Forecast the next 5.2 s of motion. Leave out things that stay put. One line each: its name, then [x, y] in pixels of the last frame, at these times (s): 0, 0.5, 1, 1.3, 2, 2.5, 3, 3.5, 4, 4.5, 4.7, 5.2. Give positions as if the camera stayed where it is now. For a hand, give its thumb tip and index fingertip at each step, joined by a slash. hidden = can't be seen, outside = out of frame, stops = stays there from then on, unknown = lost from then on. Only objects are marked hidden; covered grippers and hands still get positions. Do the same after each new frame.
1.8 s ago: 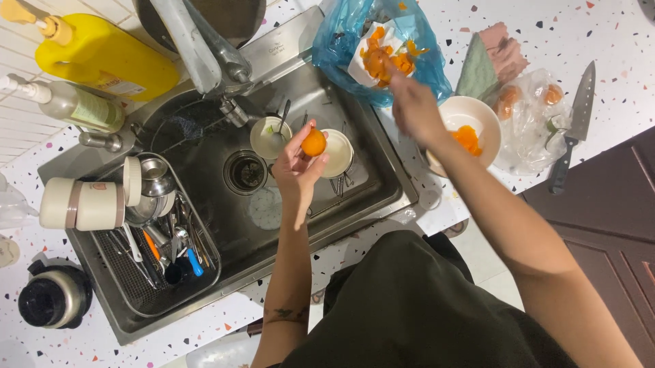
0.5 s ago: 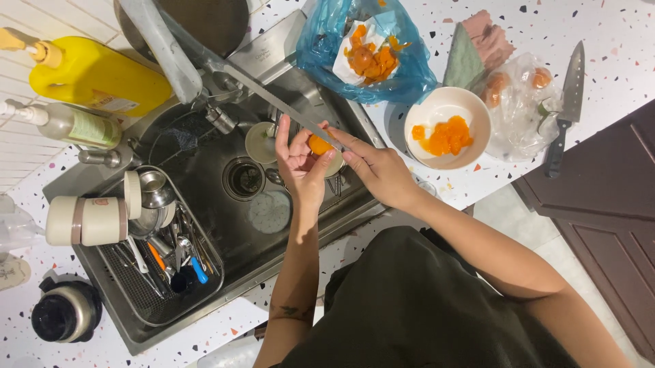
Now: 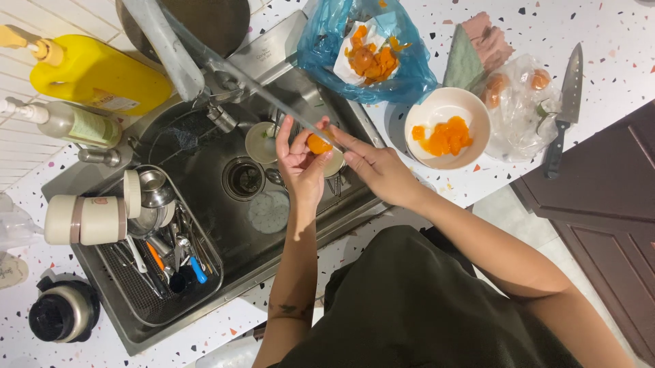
small orange fruit: [318, 143] [317, 147] [324, 136] [321, 137] [320, 142] [322, 142] [329, 132] stops
long serrated knife: [307, 125] [302, 135] [307, 132] [304, 138] [311, 132] [323, 121] [328, 129] [392, 65] [395, 42] [306, 148] [309, 149] [307, 139]
left hand: [335, 153]/[285, 116] [333, 156]/[287, 114] [324, 148]/[320, 129] [328, 149]/[317, 129] [321, 153]/[315, 131] [319, 154]/[314, 127] [341, 141]/[327, 116] [344, 150]/[328, 118] [338, 148]/[319, 119] [344, 148]/[320, 119] [347, 150]/[319, 119] [346, 151]/[324, 123]
right hand: [351, 154]/[333, 130] [348, 161]/[328, 136] [350, 156]/[333, 134] [348, 162]/[332, 134] [352, 154]/[332, 140] [356, 136]/[335, 129] [355, 139]/[338, 129] [394, 58]/[392, 48] [401, 49]/[403, 29] [354, 158]/[334, 124] [356, 159]/[333, 125] [354, 156]/[332, 130]

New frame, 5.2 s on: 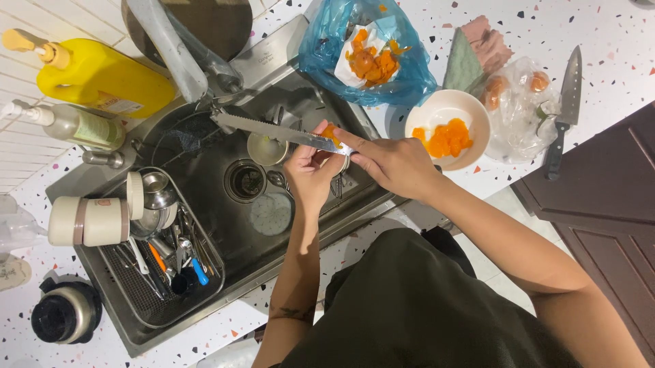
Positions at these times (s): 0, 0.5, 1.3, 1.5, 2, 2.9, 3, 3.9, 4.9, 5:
long serrated knife: [310, 140] [325, 124] [326, 121] [325, 122] [319, 131] [389, 71] [386, 60] [314, 134] [323, 118] [323, 116]
left hand: [348, 152]/[326, 124] [346, 155]/[324, 125] [340, 153]/[321, 123] [340, 154]/[322, 121] [332, 146]/[330, 127] [325, 143]/[318, 116] [322, 142]/[317, 116] [324, 144]/[313, 118] [313, 148]/[313, 120] [313, 148]/[314, 119]
right hand: [357, 157]/[334, 131] [366, 145]/[342, 132] [361, 139]/[338, 129] [361, 139]/[338, 130] [359, 147]/[336, 134] [392, 67]/[396, 39] [393, 65]/[383, 41] [350, 154]/[336, 120] [360, 142]/[339, 129] [361, 142]/[339, 131]

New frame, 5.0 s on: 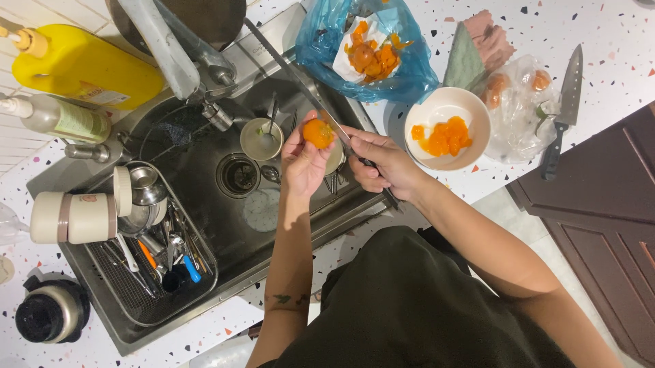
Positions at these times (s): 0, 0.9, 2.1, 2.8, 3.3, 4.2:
small orange fruit: [317, 133] [322, 133] [324, 137] [378, 259] [403, 169] [459, 152]
long serrated knife: [319, 110] [310, 119] [311, 113] [362, 45] [395, 58] [447, 141]
left hand: [309, 143]/[310, 113] [318, 142]/[319, 115] [314, 143]/[324, 120] [364, 265]/[401, 229] [385, 183]/[402, 136] [459, 162]/[461, 151]
right hand: [359, 137]/[336, 126] [344, 148]/[330, 119] [351, 143]/[335, 123] [376, 56]/[388, 39] [411, 95]/[412, 67] [470, 192]/[474, 158]

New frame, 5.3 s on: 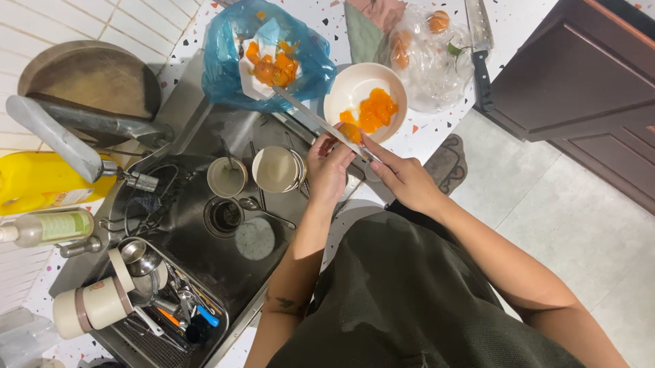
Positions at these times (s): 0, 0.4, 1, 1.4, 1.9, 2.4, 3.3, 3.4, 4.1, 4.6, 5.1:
small orange fruit: [349, 134] [349, 131] [351, 128] [351, 127] [346, 119] [350, 122] [353, 125] [351, 125] [358, 135] stops
long serrated knife: [338, 135] [332, 128] [334, 120] [336, 121] [336, 115] [340, 112] [351, 107] [346, 112] [352, 109] [349, 115] [346, 126]
left hand: [354, 142]/[342, 125] [353, 143]/[343, 127] [350, 135]/[343, 126] [352, 136]/[343, 118] [348, 129]/[336, 109] [352, 130]/[345, 112] [350, 131]/[347, 116] [350, 131]/[344, 119] [349, 126]/[351, 121] [356, 136]/[357, 130] [355, 136]/[353, 126]
right hand: [375, 165]/[364, 139] [367, 158]/[362, 132] [365, 152]/[361, 126] [367, 153]/[360, 129] [363, 148]/[363, 124] [366, 142]/[365, 114] [386, 123]/[381, 109] [376, 135]/[371, 120] [379, 137]/[368, 122] [378, 144]/[370, 124] [379, 149]/[368, 128]

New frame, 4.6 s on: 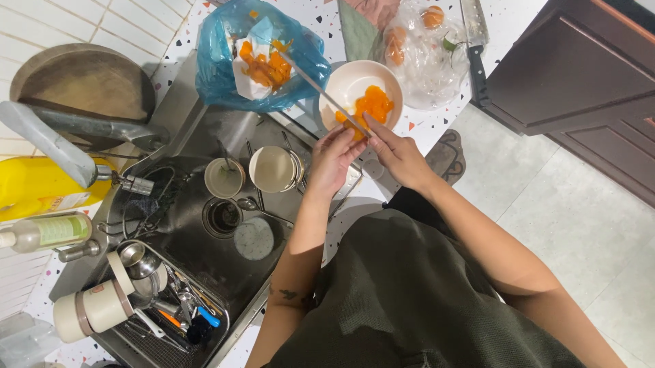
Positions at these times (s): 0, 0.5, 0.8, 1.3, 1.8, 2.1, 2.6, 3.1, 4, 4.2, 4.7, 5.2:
long serrated knife: [343, 110] [340, 121] [342, 128] [339, 125] [334, 119] [336, 120] [333, 120] [335, 119] [334, 113] [335, 121] [330, 113] [338, 109]
left hand: [351, 132]/[352, 126] [350, 131]/[347, 122] [350, 128]/[345, 121] [358, 135]/[347, 117] [362, 132]/[349, 110] [357, 133]/[346, 109] [354, 132]/[344, 107] [352, 128]/[342, 110] [360, 129]/[355, 113] [350, 130]/[346, 111] [351, 127]/[349, 127] [351, 129]/[352, 127]
right hand: [374, 139]/[364, 118] [375, 144]/[363, 123] [375, 149]/[362, 123] [373, 148]/[362, 124] [368, 144]/[362, 115] [370, 146]/[363, 120] [367, 149]/[362, 124] [372, 146]/[362, 120] [368, 143]/[364, 116] [369, 148]/[363, 124] [361, 140]/[358, 115] [357, 132]/[355, 111]

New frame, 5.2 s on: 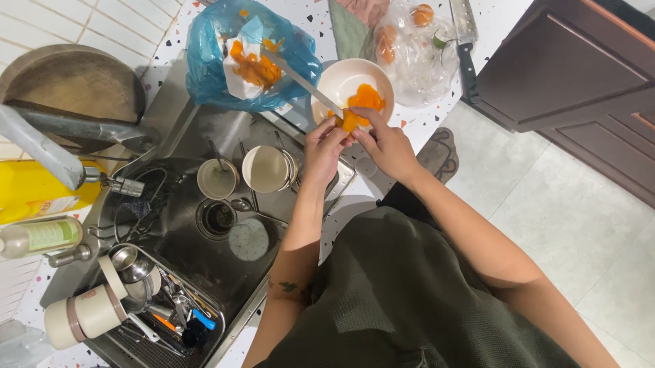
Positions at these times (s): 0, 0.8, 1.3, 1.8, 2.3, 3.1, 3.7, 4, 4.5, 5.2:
small orange fruit: [349, 122] [350, 119] [353, 117] [344, 117] [343, 115] [346, 115] [353, 117] [355, 122] [357, 110] [354, 109]
long serrated knife: [334, 108] [361, 101] [368, 105] [341, 116] [336, 119] [333, 112] [337, 102] [337, 109] [359, 95] [341, 106]
left hand: [348, 128]/[349, 126] [344, 123]/[344, 114] [348, 126]/[346, 107] [341, 119]/[336, 112] [339, 116]/[332, 111] [344, 117]/[338, 111] [354, 116]/[351, 106] [351, 120]/[345, 119] [351, 115]/[348, 102] [361, 123]/[348, 97]
right hand: [353, 131]/[351, 111] [370, 110]/[371, 125] [362, 125]/[361, 114] [373, 138]/[362, 114] [370, 146]/[357, 121] [365, 138]/[357, 114] [365, 132]/[362, 110] [372, 133]/[361, 114] [378, 118]/[372, 109] [369, 133]/[365, 107]

